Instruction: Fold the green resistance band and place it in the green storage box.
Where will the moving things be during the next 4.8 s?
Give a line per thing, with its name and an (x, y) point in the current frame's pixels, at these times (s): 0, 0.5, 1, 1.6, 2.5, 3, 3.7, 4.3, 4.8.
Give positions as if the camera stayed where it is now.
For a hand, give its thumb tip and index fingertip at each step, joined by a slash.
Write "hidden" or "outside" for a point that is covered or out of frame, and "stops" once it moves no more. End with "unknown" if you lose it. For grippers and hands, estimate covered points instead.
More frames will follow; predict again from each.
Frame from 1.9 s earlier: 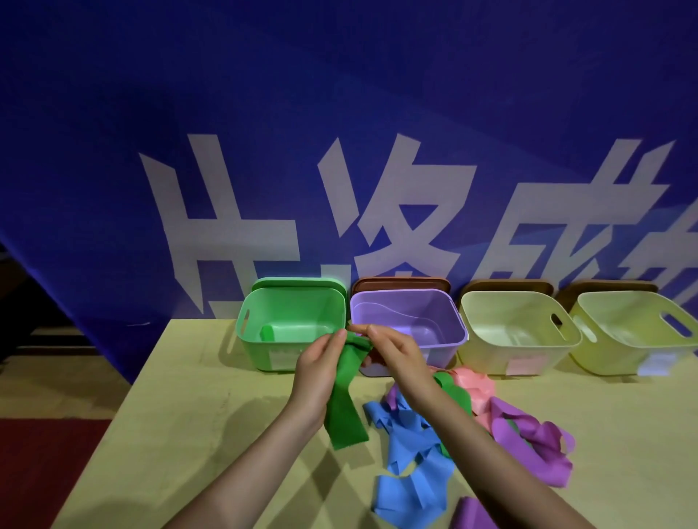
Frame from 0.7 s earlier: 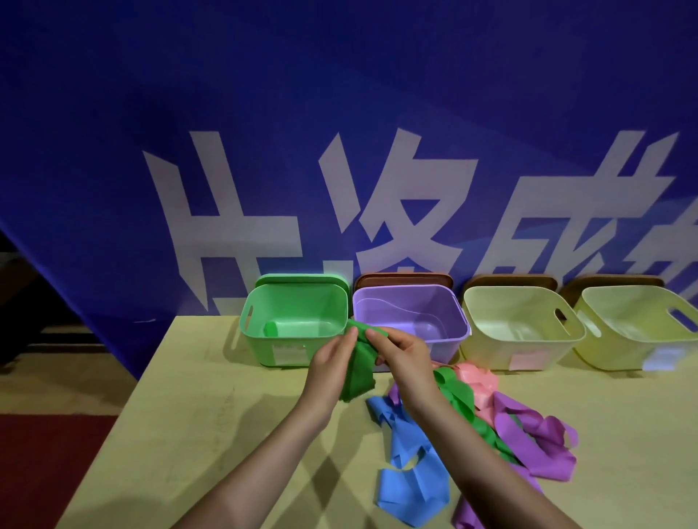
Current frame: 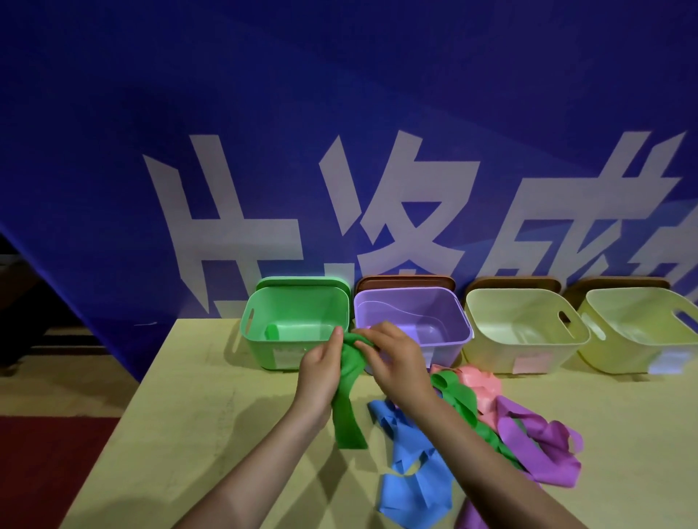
green resistance band: (348, 384) (366, 359) (363, 352) (371, 353) (356, 364) (357, 360) (354, 359) (338, 371) (341, 364)
left hand: (340, 329)/(357, 345) (352, 331)/(368, 341) (353, 334)/(364, 337) (363, 353)/(374, 357) (352, 347)/(360, 341) (350, 343)/(359, 339) (344, 353)/(354, 355) (329, 356)/(336, 350) (336, 346)/(344, 342)
right hand: (357, 338)/(352, 331) (368, 335)/(359, 331) (375, 322)/(367, 317) (392, 322)/(383, 317) (380, 336)/(365, 331) (369, 336)/(368, 324) (370, 335)/(367, 337) (350, 351)/(344, 337) (353, 351)/(352, 330)

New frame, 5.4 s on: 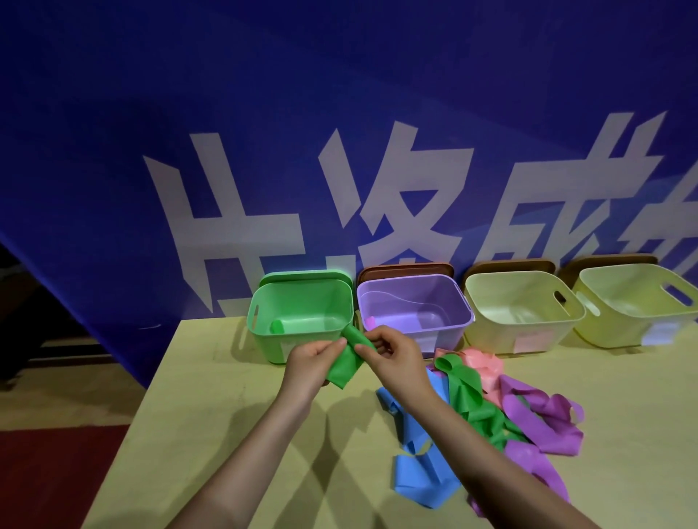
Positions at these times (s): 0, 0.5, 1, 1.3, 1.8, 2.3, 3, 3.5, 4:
green resistance band: (348, 356) (330, 356) (333, 349) (344, 350) (346, 342) (341, 342) (337, 332) (308, 293) (294, 324)
left hand: (345, 340)/(351, 350) (326, 336)/(330, 352) (325, 340)/(336, 341) (338, 342)/(350, 338) (344, 342)/(346, 340) (337, 336)/(342, 331) (330, 342)/(330, 330) (298, 297)/(304, 296) (254, 302)/(259, 304)
right hand: (355, 346)/(360, 346) (341, 343)/(343, 340) (344, 343)/(337, 330) (353, 341)/(346, 338) (351, 342)/(350, 326) (355, 339)/(341, 331) (339, 333)/(334, 332) (307, 289)/(312, 290) (285, 317)/(292, 323)

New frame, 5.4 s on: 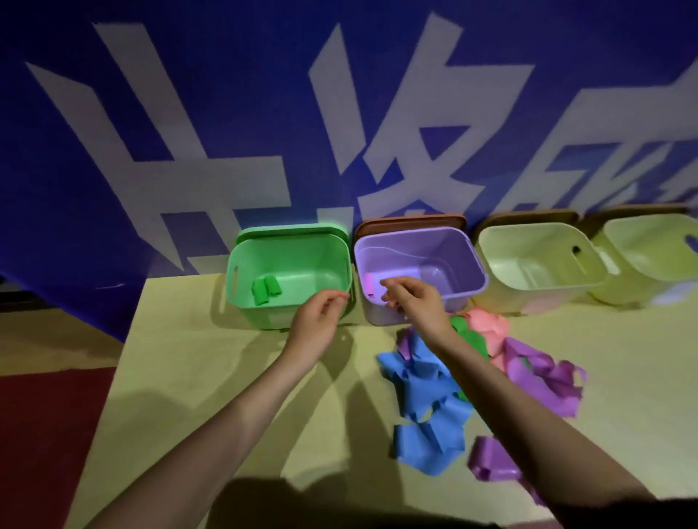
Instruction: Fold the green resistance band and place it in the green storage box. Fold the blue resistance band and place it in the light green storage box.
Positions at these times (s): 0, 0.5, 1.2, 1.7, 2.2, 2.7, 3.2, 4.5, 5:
blue resistance band: (419, 381) (419, 381) (414, 381) (426, 373) (405, 321) (403, 345) (381, 324) (336, 296) (341, 300)
left hand: (339, 299)/(350, 296) (418, 391)/(420, 388) (440, 400)/(421, 390) (429, 363)/(440, 372) (409, 295)/(410, 297) (364, 312)/(392, 316) (362, 309)/(373, 311) (257, 277)/(262, 273) (256, 278)/(259, 269)
right hand: (388, 284)/(382, 291) (463, 397)/(459, 395) (458, 389)/(458, 395) (466, 370)/(458, 374) (453, 325)/(464, 341) (440, 314)/(444, 333) (404, 324)/(406, 322) (427, 326)/(413, 332) (437, 341)/(437, 348)

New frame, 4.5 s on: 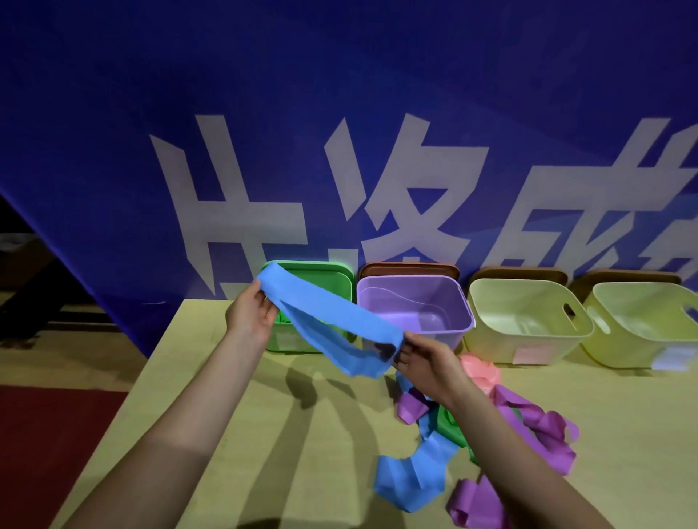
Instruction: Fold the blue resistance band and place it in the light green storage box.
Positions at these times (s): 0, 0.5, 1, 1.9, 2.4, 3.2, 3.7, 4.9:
blue resistance band: (332, 317) (336, 321) (338, 321) (359, 320) (367, 346) (335, 321) (366, 375) (441, 384)
left hand: (266, 283)/(270, 280) (265, 284)/(269, 280) (261, 285)/(268, 281) (341, 283)/(360, 278) (334, 294)/(362, 288) (295, 260)/(313, 257) (369, 312)/(393, 331) (452, 348)/(452, 362)
right hand: (399, 339)/(385, 340) (401, 346)/(403, 354) (413, 351)/(407, 336) (376, 333)/(370, 340) (361, 316)/(363, 334) (384, 381)/(395, 400) (375, 318)/(377, 324) (458, 355)/(454, 345)

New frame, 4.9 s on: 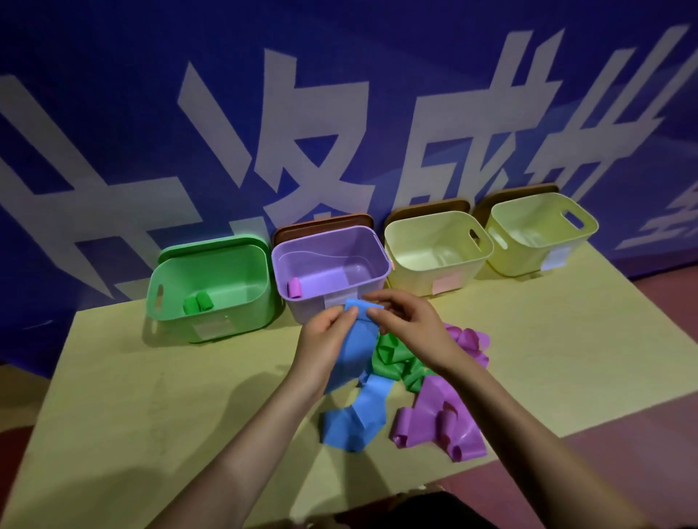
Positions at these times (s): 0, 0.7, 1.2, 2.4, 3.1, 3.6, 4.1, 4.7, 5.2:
blue resistance band: (356, 341) (492, 308) (533, 311) (533, 267) (530, 251) (507, 296) (488, 300) (501, 286) (513, 287)
left hand: (359, 305)/(364, 316) (487, 266)/(494, 278) (525, 271)/(533, 279) (526, 240)/(536, 242) (520, 224)/(527, 223) (500, 244)/(512, 254) (472, 262)/(485, 263) (490, 254)/(485, 266) (502, 254)/(513, 257)
right hand: (367, 309)/(362, 301) (490, 275)/(496, 281) (545, 274)/(543, 268) (538, 239)/(544, 243) (537, 230)/(539, 224) (514, 250)/(513, 247) (497, 265)/(479, 262) (508, 252)/(491, 261) (517, 252)/(512, 259)

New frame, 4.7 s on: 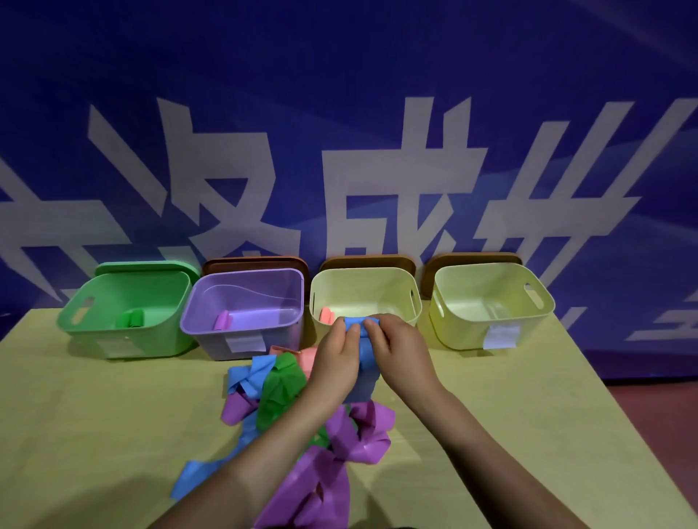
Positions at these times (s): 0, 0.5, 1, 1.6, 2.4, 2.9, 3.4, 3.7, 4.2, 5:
blue resistance band: (363, 358) (364, 361) (370, 367) (382, 378) (373, 351) (356, 363) (349, 370) (345, 370) (362, 368) (345, 423)
left hand: (355, 319)/(358, 332) (364, 321)/(375, 326) (373, 317)/(383, 327) (376, 333)/(394, 338) (363, 316)/(377, 331) (355, 312)/(369, 323) (354, 325)/(369, 330) (349, 330)/(363, 338) (361, 336)/(373, 340) (331, 380)/(347, 387)
right hand: (369, 320)/(361, 327) (374, 322)/(364, 329) (380, 325)/(367, 319) (398, 333)/(378, 322) (375, 326)/(366, 319) (367, 324)/(361, 302) (364, 335)/(351, 324) (368, 335)/(350, 325) (371, 334)/(362, 340) (345, 391)/(329, 379)

